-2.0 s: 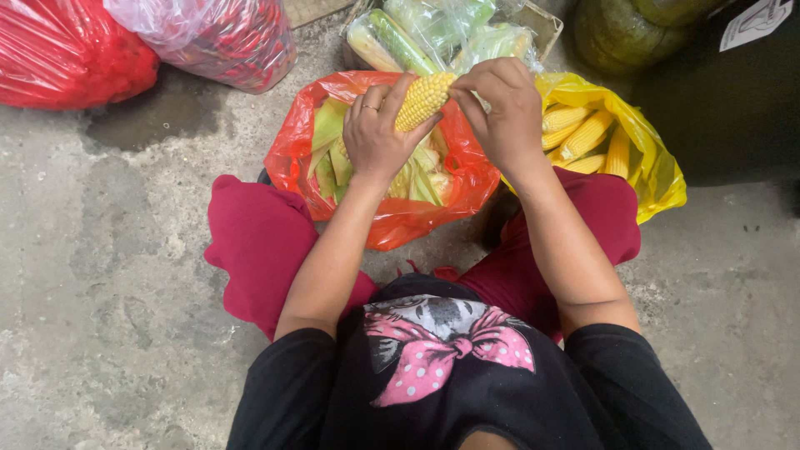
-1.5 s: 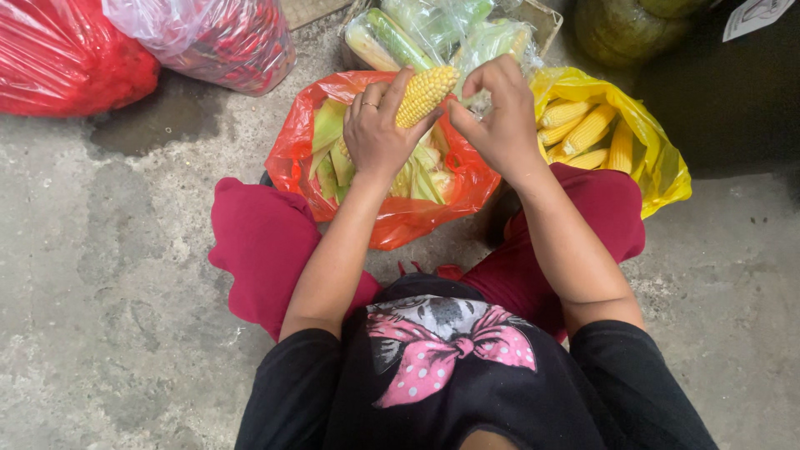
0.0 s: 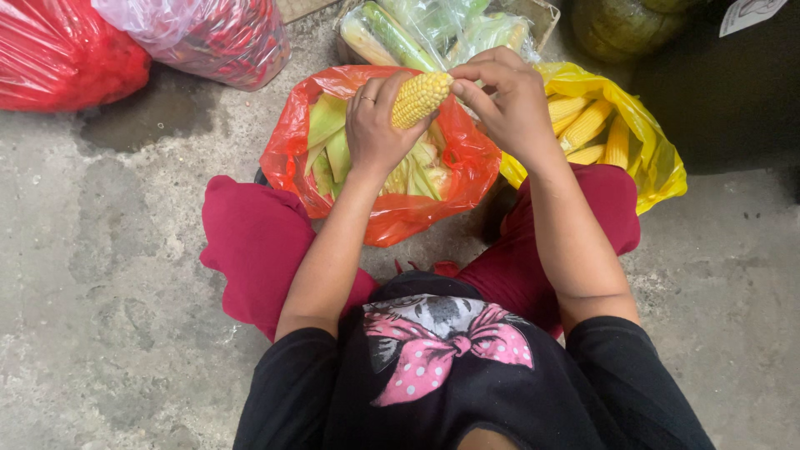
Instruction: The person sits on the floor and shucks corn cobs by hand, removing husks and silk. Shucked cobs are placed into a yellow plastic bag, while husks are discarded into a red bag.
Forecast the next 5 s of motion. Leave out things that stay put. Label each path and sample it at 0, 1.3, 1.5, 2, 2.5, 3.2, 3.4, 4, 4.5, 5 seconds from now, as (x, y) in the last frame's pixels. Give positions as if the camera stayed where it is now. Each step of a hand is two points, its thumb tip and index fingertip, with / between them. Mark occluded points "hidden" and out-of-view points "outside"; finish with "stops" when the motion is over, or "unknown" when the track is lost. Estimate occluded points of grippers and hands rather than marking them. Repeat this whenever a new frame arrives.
shucked yellow corn cob: (416, 101) (392, 97) (397, 99) (416, 117) (377, 100) (646, 151) (597, 174) (604, 133) stops
left hand: (434, 113)/(406, 73) (425, 98)/(392, 73) (430, 100)/(402, 74) (450, 129)/(430, 88) (392, 76)/(366, 61) (360, 80)/(354, 81) (353, 91)/(347, 94) (399, 182)/(402, 145) (360, 195)/(377, 143) (352, 105)/(355, 92)
right hand: (458, 81)/(459, 67) (443, 96)/(442, 76) (447, 95)/(441, 65) (452, 78)/(455, 64) (395, 172)/(418, 81) (633, 170)/(632, 168) (597, 179)/(595, 185) (595, 105)/(594, 75) (418, 202)/(401, 177) (469, 78)/(469, 69)

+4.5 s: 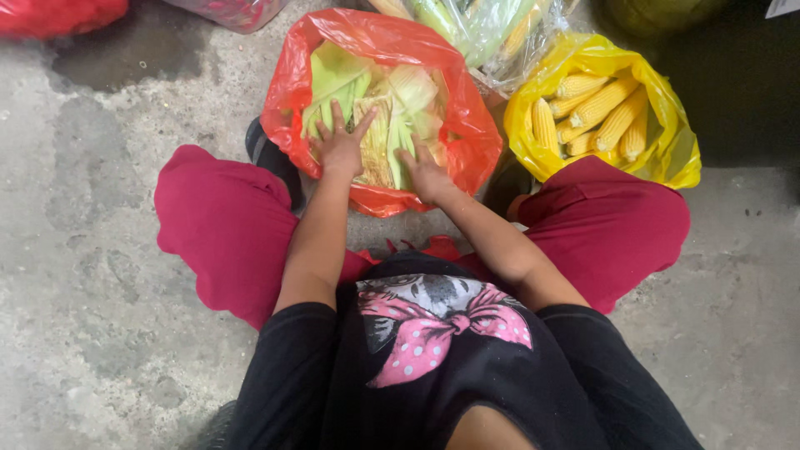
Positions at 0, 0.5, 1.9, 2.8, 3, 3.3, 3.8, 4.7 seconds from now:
small clear plastic corn bag: (422, 18) (422, 18) outside outside outside outside (417, 10) (401, 92)
left hand: (349, 168)/(370, 112) (342, 69)/(346, 54) (378, 123)/(375, 62) (374, 112)/(375, 49) (375, 106)/(373, 42) (379, 92)/(375, 23) (440, 51)/outside (397, 58)/(380, 21)
right hand: (410, 179)/(393, 150) (474, 46)/(475, 36) (438, 7)/outside outside (382, 9)/outside outside unknown

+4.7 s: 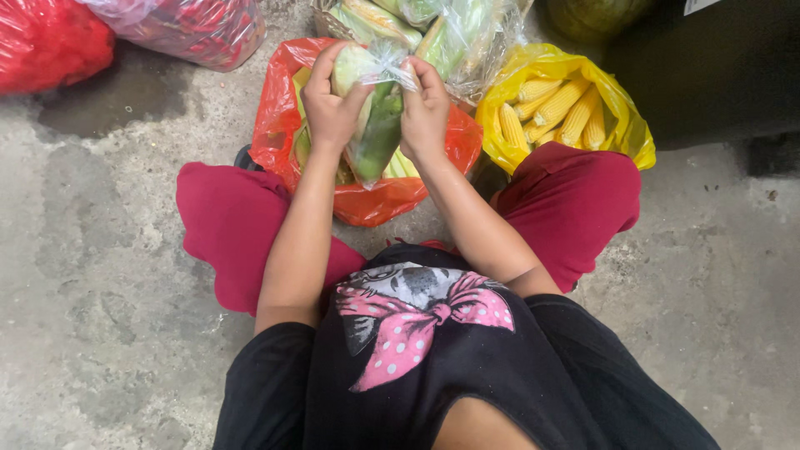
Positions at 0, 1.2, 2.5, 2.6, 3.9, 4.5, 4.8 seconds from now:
small clear plastic corn bag: (374, 106) (360, 107) (332, 106) (327, 105) (305, 84) (351, 108) (352, 105)
green unhusked corn cob: (379, 135) (375, 139) (368, 118) (366, 122) (405, 103) (402, 113) (402, 113)
pale unhusked corn cob: (354, 85) (318, 115) (316, 125) (314, 124) (313, 107) (357, 141) (364, 129)
green corn cob with exposed kernels: hidden (369, 75) (339, 88) (335, 87) (310, 69) (345, 96) (361, 105)
left hand: (369, 79)/(350, 47) (302, 56)/(320, 56) (277, 83)/(290, 83) (276, 83)/(288, 84) (266, 82)/(277, 79) (354, 91)/(339, 81) (337, 84)/(343, 99)
right hand: (403, 74)/(401, 61) (365, 133)/(385, 101) (352, 129)/(367, 106) (355, 134)/(367, 110) (462, 101)/(438, 100) (364, 160)/(381, 122) (366, 160)/(378, 120)

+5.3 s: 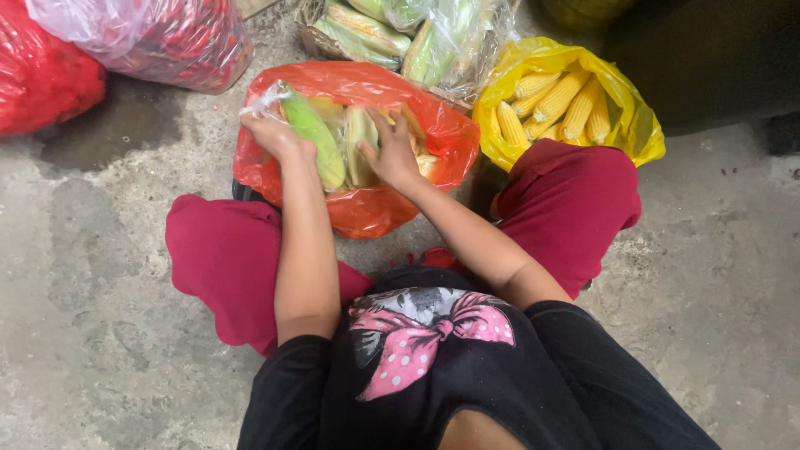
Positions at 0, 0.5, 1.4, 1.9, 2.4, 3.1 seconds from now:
small clear plastic corn bag: (285, 112) (350, 81) (295, 109) (247, 57) hidden hidden
green corn cob with exposed kernels: (314, 140) (358, 103) (360, 146) (390, 134) (393, 157) (433, 92)
left hand: (248, 111)/(265, 91) (328, 84)/(329, 57) (257, 98)/(280, 87) (188, 55)/(194, 37) (422, 5)/outside (329, 103)/(306, 62)
right hand: (361, 146)/(371, 107) (355, 98)/(362, 56) (395, 135)/(387, 133) (439, 138)/(434, 130) (404, 180)/(408, 154) (443, 112)/(436, 121)

